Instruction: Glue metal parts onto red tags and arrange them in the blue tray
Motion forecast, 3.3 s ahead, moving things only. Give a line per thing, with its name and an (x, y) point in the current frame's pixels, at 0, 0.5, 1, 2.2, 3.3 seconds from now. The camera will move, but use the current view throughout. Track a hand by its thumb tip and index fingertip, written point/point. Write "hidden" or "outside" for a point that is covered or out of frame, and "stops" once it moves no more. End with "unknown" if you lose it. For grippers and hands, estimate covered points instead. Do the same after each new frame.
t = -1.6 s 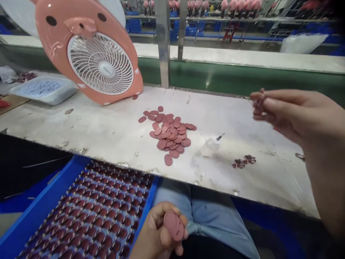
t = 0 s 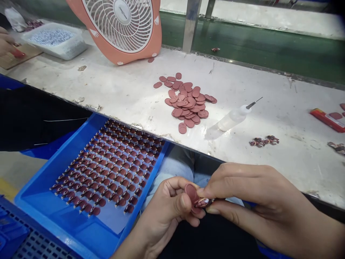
red oval tag: (192, 196) (193, 197) (202, 222) (188, 196) (171, 169)
small dark red and metallic part: (204, 202) (205, 212) hidden (198, 208) (167, 183)
left hand: (188, 197)/(194, 198) (195, 206)/(196, 202) (208, 244)/(200, 211) (185, 199)/(192, 200) (172, 194)/(164, 189)
right hand: (211, 206)/(199, 204) (216, 213)/(202, 210) unknown

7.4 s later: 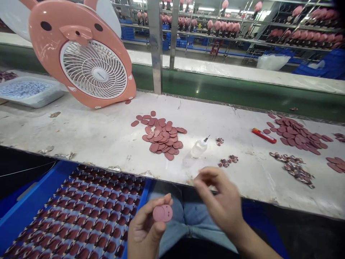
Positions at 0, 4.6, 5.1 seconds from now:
small dark red and metallic part: hidden (180, 85) (187, 91)
right hand: (194, 183)/(201, 173) (198, 148)/(193, 132) (184, 91)/(185, 90)

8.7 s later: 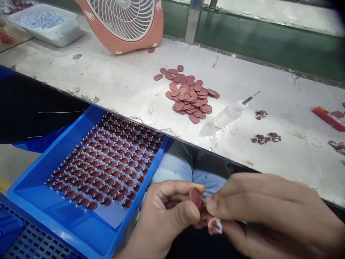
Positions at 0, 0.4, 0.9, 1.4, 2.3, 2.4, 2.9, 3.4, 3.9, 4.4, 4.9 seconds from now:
red oval tag: (196, 199) (194, 204) (188, 189) (182, 189) (170, 187) (170, 185) (160, 160) (90, 209) (98, 215) hidden hidden
small dark red and metallic part: (213, 224) (206, 214) (197, 202) (191, 199) (175, 192) (175, 190) (155, 172) (83, 209) (90, 215) hidden hidden
left hand: (201, 204)/(204, 191) (203, 222)/(201, 196) (188, 188)/(195, 183) (183, 188)/(192, 185) (165, 181)/(183, 188) (160, 177)/(185, 178) (162, 176)/(156, 177) (90, 211)/(89, 211) (91, 214)/(93, 215) (109, 183)/(109, 179) (176, 108)/(178, 106)

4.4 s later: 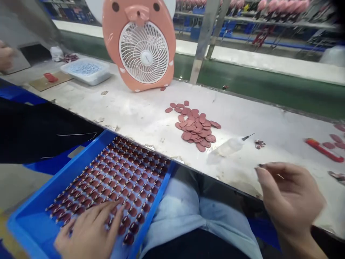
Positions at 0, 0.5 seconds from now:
left hand: (121, 210)/(119, 206) (188, 138)/(188, 135)
right hand: (256, 166)/(268, 158) (234, 156)/(242, 137)

